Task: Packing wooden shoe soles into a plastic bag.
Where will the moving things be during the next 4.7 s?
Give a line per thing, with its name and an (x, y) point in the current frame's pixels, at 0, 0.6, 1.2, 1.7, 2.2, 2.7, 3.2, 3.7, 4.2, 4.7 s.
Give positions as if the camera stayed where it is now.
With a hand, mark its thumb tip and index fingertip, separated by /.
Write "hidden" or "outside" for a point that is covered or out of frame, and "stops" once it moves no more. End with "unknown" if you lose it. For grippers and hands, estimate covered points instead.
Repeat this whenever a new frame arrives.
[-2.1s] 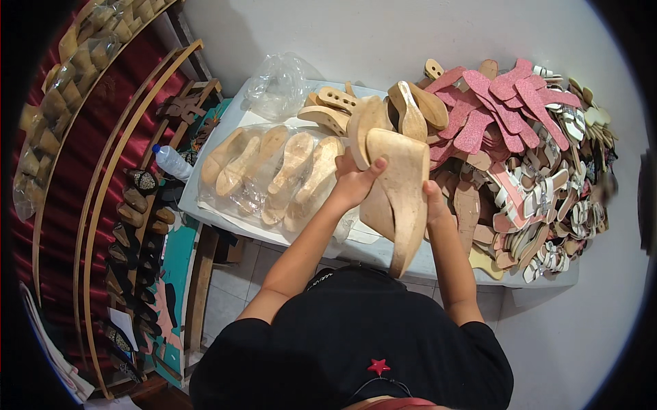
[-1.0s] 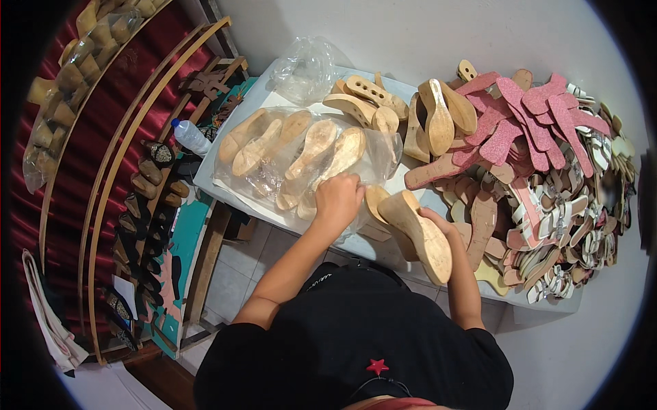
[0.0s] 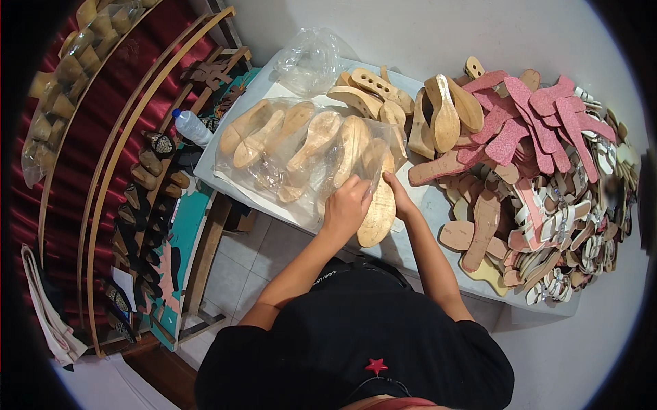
pair of wooden wedge soles: (377, 195) (373, 214) (369, 190) (359, 179) (340, 189) (345, 188) (339, 187) stops
left hand: (370, 192)/(368, 184) (361, 204)/(362, 191) (340, 218)/(344, 200) (366, 198)/(360, 188) (374, 203)/(371, 196) (355, 227)/(352, 217) (354, 236)/(360, 227) (329, 242)/(338, 230) (354, 231)/(357, 226) (365, 204)/(385, 199)
right hand: (385, 171)/(369, 177) (380, 188)/(364, 198) (374, 167)/(389, 167) (353, 181)/(352, 178) (346, 181)/(358, 166) (377, 179)/(398, 169) (392, 147)/(390, 138) (404, 166)/(401, 160) (386, 179)/(386, 170) (374, 180)/(378, 175)

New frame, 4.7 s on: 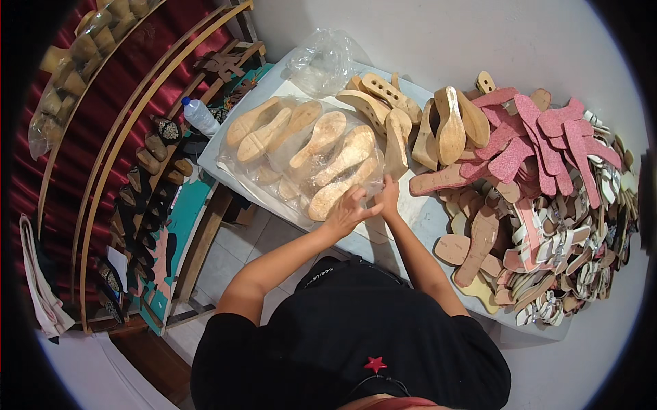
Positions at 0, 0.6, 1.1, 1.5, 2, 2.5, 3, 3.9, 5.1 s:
pair of wooden wedge soles: (339, 193) (339, 193) (339, 193) (339, 193) (339, 193) (339, 193) (339, 193) (350, 188) (312, 162)
clear plastic bag of wooden soles: (303, 156) (305, 156) (304, 155) (301, 151) (298, 151) (305, 147) (302, 146) (295, 144) (264, 130)
left hand: (363, 209)/(384, 206) (359, 205)/(364, 199) (359, 204)/(368, 199) (370, 206)/(380, 196) (374, 200)/(376, 192) (379, 194)/(377, 191) (370, 196)/(380, 188) (245, 125)/(254, 129) (218, 117)/(228, 124)
right hand: (375, 185)/(380, 181) (377, 181)/(376, 183) (363, 183)/(365, 178) (364, 180)/(363, 172) (372, 199)/(368, 202) (381, 208)/(376, 211) (374, 197)/(375, 188) (370, 165)/(363, 168) (328, 142)/(336, 153)

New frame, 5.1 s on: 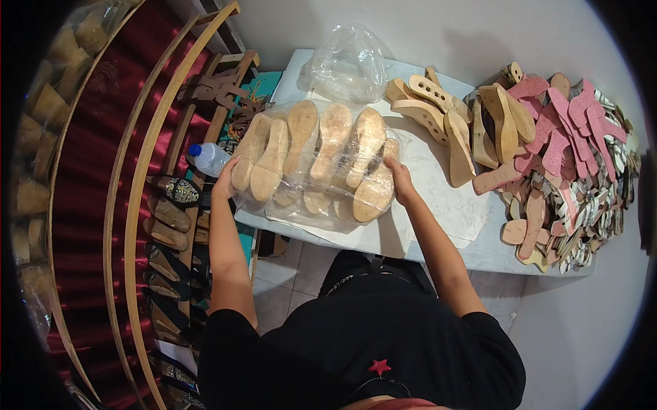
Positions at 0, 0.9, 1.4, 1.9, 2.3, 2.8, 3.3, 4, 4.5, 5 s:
empty clear plastic bag: (347, 65) (347, 65) (347, 65) (352, 57) (387, 21) (431, 101) (504, 170) (480, 180) (465, 170) (484, 188)
left hand: (237, 156)/(248, 159) (383, 169)/(375, 135) (402, 143)/(396, 122) (371, 77)/(360, 74) (365, 34)/(336, 15) (366, 85)/(356, 59) (400, 156)/(405, 160) (455, 124)/(453, 122) (420, 108)/(418, 111) (404, 107)/(397, 111)
right hand: (386, 159)/(387, 165) (427, 172)/(426, 174) (446, 185)/(448, 183) (440, 193)/(443, 190) (449, 173)/(451, 169) (473, 135)/(478, 123) (522, 133)/(513, 134) (545, 168)/(523, 159) (495, 162)/(498, 159) (527, 159)/(522, 163)

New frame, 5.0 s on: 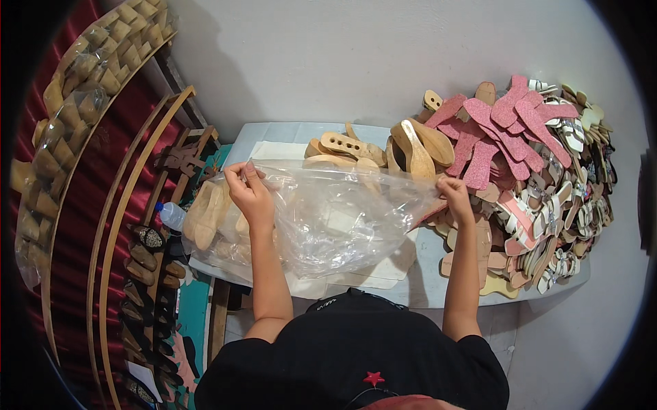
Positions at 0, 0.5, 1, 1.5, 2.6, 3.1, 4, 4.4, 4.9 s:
empty clear plastic bag: (344, 217) (292, 162) (264, 183) (266, 198) (304, 230) (282, 212) (289, 221) (280, 228) (278, 223)
left hand: (250, 163)/(251, 168) (221, 202)/(225, 196) (224, 218)/(227, 219) (227, 223)/(230, 221) (249, 185)/(249, 190) (234, 171)/(239, 176) (236, 196)/(241, 200) (233, 203)/(239, 204) (223, 203)/(228, 205)
right hand: (437, 181)/(434, 188) (401, 159)/(393, 152) (262, 203)/(260, 179) (294, 180)/(296, 178) (305, 165)/(300, 154) (301, 159)/(296, 148) (328, 180)/(335, 153) (324, 197)/(323, 185) (347, 201)/(350, 192)

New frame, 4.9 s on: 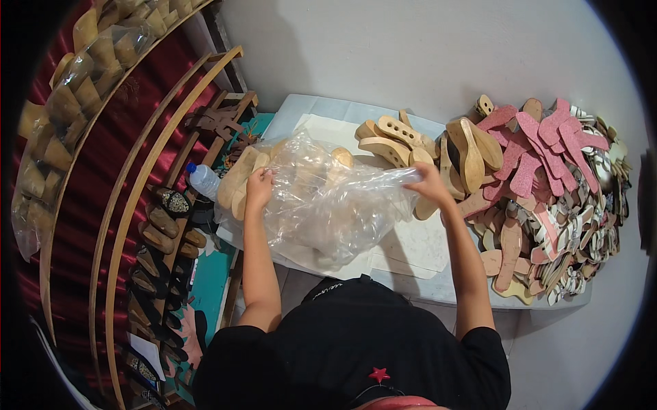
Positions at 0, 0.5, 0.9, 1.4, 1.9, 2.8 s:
empty clear plastic bag: (334, 200) (360, 179) (365, 180) (369, 201) (443, 227) (392, 216)
left hand: (270, 171)/(275, 173) (287, 156)/(291, 157) (298, 187)/(284, 180) (305, 211)/(297, 189) (347, 211)/(337, 191) (294, 199)/(293, 182)
right hand: (406, 187)/(409, 179) (476, 176)/(484, 175) (389, 202)/(416, 187) (432, 204)/(437, 195) (527, 226)/(527, 223) (446, 286)/(448, 265)

